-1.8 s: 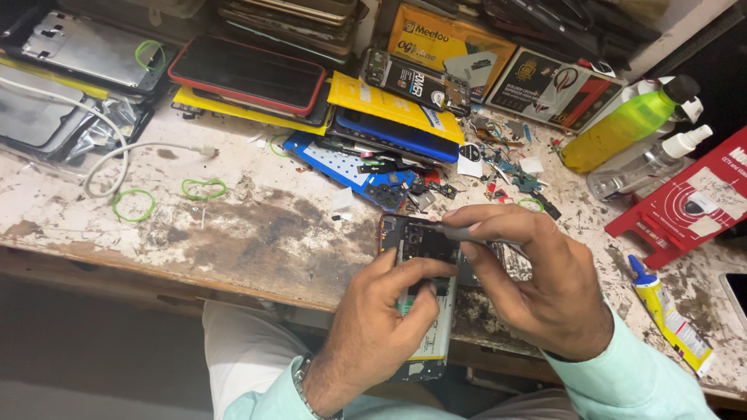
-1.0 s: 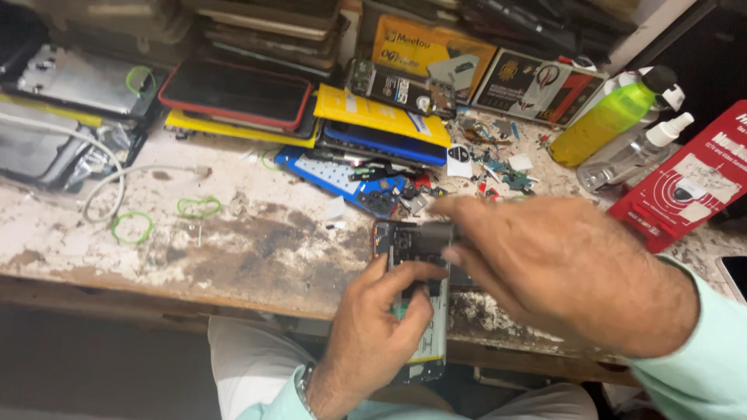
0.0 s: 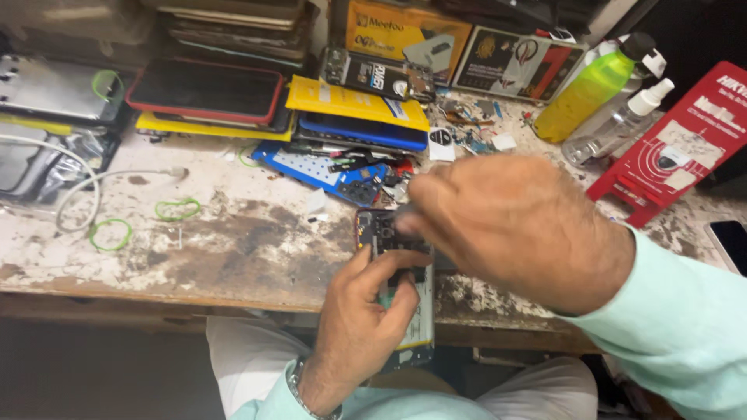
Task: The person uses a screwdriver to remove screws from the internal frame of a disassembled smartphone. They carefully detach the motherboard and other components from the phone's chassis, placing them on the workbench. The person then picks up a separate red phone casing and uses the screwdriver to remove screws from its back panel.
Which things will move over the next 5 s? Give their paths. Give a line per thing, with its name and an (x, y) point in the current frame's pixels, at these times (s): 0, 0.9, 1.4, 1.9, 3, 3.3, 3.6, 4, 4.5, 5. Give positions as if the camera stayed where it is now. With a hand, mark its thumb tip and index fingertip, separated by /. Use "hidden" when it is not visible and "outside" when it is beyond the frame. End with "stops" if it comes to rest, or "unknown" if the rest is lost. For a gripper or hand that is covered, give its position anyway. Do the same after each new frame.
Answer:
silver precision screwdriver: (410, 217) (526, 241) (503, 241) (505, 237) (465, 263) (465, 265) (469, 265) (498, 255) (489, 253) (480, 249)
left hand: (405, 282)/(420, 262) (400, 280)/(415, 260) (401, 278)/(416, 261) (401, 278)/(416, 261) (406, 259)/(411, 253) (406, 259)/(411, 254) (405, 259)/(410, 254) (402, 256)/(404, 254) (417, 278)/(419, 273) (413, 282)/(418, 276)
right hand: (428, 232)/(464, 221) (521, 244)/(522, 229) (497, 244)/(496, 229) (501, 243)/(501, 227) (469, 278)/(474, 259) (471, 281)/(478, 262) (474, 280)/(483, 261) (500, 269)/(509, 249) (490, 268)/(499, 247) (481, 266)/(486, 244)

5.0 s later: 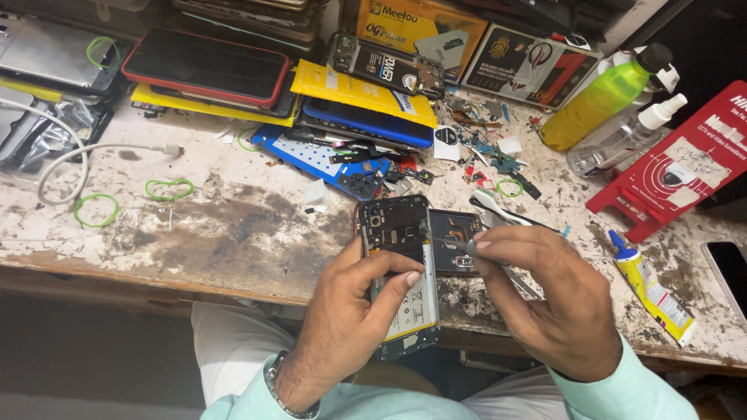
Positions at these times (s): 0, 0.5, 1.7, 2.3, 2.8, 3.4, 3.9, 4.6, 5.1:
silver precision screwdriver: (481, 250) (457, 253) (454, 242) (445, 226) (445, 240) (432, 240) (463, 263) (454, 270) (451, 273)
left hand: (410, 279)/(415, 273) (412, 278)/(414, 273) (414, 274)/(416, 268) (412, 273)/(415, 267) (407, 274)/(411, 266) (404, 268)/(411, 262) (384, 253)/(398, 252) stops
right hand: (480, 267)/(489, 244) (459, 272)/(464, 251) (457, 263)/(470, 234) (451, 248)/(470, 225) (447, 266)/(433, 226) (445, 267)/(432, 230) (463, 275)/(471, 253) (453, 282)/(460, 261) (452, 287)/(460, 266)

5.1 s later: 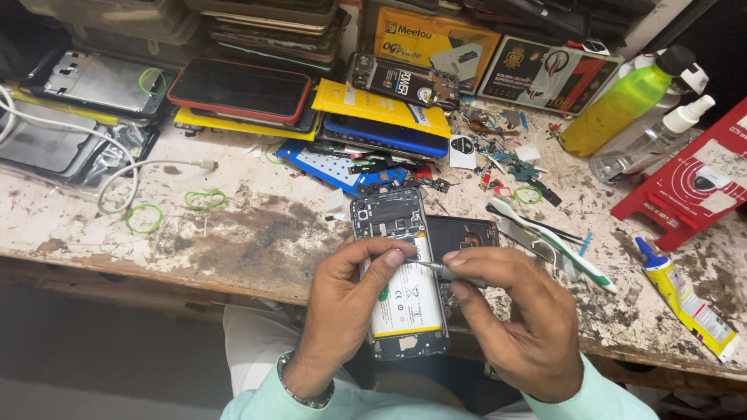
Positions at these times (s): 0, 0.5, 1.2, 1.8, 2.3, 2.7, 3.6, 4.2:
opened smartphone with exposed white battery: (399, 273) (399, 276) (399, 274) (401, 274) (400, 275) (400, 277) (404, 287) (400, 290)
silver precision screwdriver: (455, 274) (458, 274) (459, 274) (460, 273) (460, 274) (463, 274) (488, 236) (450, 229)
left hand: (396, 258)/(410, 254) (399, 259)/(409, 259) (399, 261)/(411, 258) (404, 264)/(412, 260) (404, 263)/(414, 261) (400, 261)/(412, 259) (415, 271)/(420, 267) (417, 274)/(421, 273)
right hand: (457, 288)/(463, 267) (461, 285)/(465, 263) (460, 289)/(465, 264) (464, 286)/(469, 260) (463, 288)/(468, 263) (465, 286)/(472, 264) (487, 250)/(493, 230) (447, 243)/(444, 219)

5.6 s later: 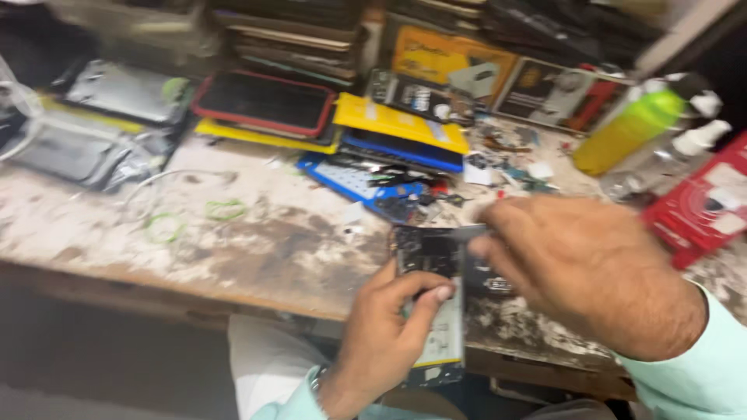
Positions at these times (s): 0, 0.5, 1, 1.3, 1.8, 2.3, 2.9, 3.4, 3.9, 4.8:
silver precision screwdriver: (472, 233) (472, 252) (467, 237) (464, 244) (521, 257) (503, 298) (499, 302) (519, 257) (499, 252) (483, 247)
right hand: (486, 257)/(497, 222) (489, 272)/(469, 244) (463, 249)/(471, 216) (471, 269)/(457, 234) (518, 267)/(533, 244) (500, 314)/(519, 293) (498, 315)/(512, 296) (515, 272)/(529, 253) (492, 266)/(502, 249) (483, 266)/(468, 229)

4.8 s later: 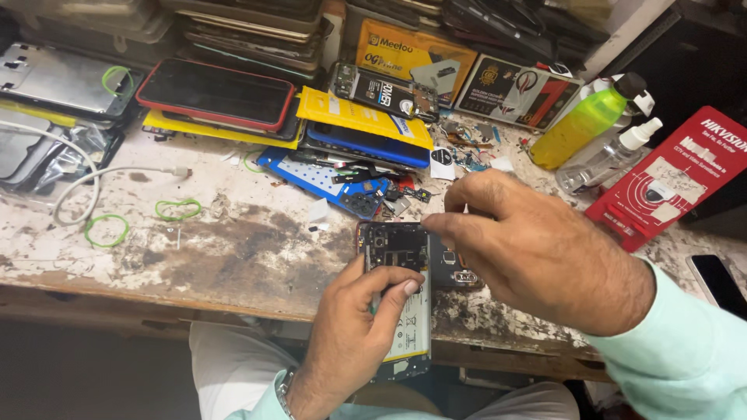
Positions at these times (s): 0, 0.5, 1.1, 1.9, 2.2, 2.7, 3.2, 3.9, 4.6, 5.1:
opened smartphone with exposed white battery: (394, 301) (394, 299) (396, 302) (394, 299) (388, 290) (388, 289) (364, 282) (343, 279) (367, 274) (378, 265)
silver precision screwdriver: (446, 236) (436, 229) (438, 226) (458, 205) (574, 209) (572, 276) (574, 274) (591, 262) (512, 283) (512, 285)
left hand: (412, 287)/(416, 285) (406, 286)/(412, 282) (403, 287)/(410, 280) (400, 282)/(406, 276) (392, 279)/(393, 255) (372, 281)/(328, 202) (341, 273)/(301, 196) (331, 257)/(305, 187) (358, 258)/(330, 186) (371, 246)/(346, 178)
right hand: (447, 255)/(431, 219) (443, 246)/(429, 221) (442, 243)/(428, 214) (436, 218)/(431, 192) (588, 207)/(605, 169) (589, 279)/(598, 260) (592, 281)/(596, 262) (554, 263)/(557, 221) (478, 294)/(491, 266) (477, 298)/(488, 266)

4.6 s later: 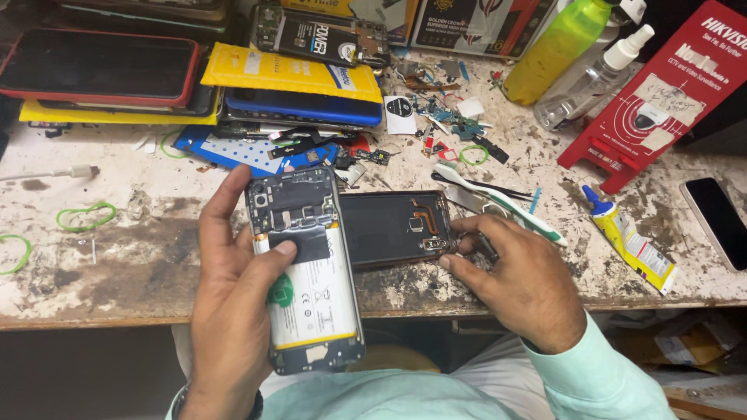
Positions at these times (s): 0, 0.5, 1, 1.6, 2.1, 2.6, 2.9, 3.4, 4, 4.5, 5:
opened smartphone with exposed white battery: (305, 268) (318, 254) (297, 244) (267, 251) (265, 249) (213, 248) (153, 256) (166, 266) (160, 271) (176, 284) (192, 289)
silver precision screwdriver: (484, 245) (484, 248) (486, 249) hidden hidden hidden hidden hidden (603, 225) (580, 245) (558, 256)
black phone back cover with orange flex cable: (373, 230) (387, 232) (358, 238) (358, 238) (343, 247) (304, 237) (259, 239) stops
brownish translucent phone case: hidden hidden hidden (419, 241) (420, 249) (387, 245) (407, 239) (417, 240) stops
left hand: (289, 253)/(242, 168) (304, 234)/(262, 154) (280, 229)/(227, 153) (248, 234)/(190, 156) (246, 233)/(189, 152) (192, 233)/(124, 150) (130, 241)/(52, 164) (150, 249)/(83, 171) (145, 254)/(71, 175) (145, 268)/(40, 193) (160, 279)/(68, 199)
right hand: (447, 263)/(460, 227) (446, 267)/(457, 228) (443, 267)/(459, 223) (423, 285)/(437, 201) (412, 294)/(413, 182) (443, 291)/(444, 184) (460, 289)/(467, 185) (468, 294)/(479, 193) (590, 210)/(570, 196) (584, 251)/(605, 212) (551, 261)/(582, 237)

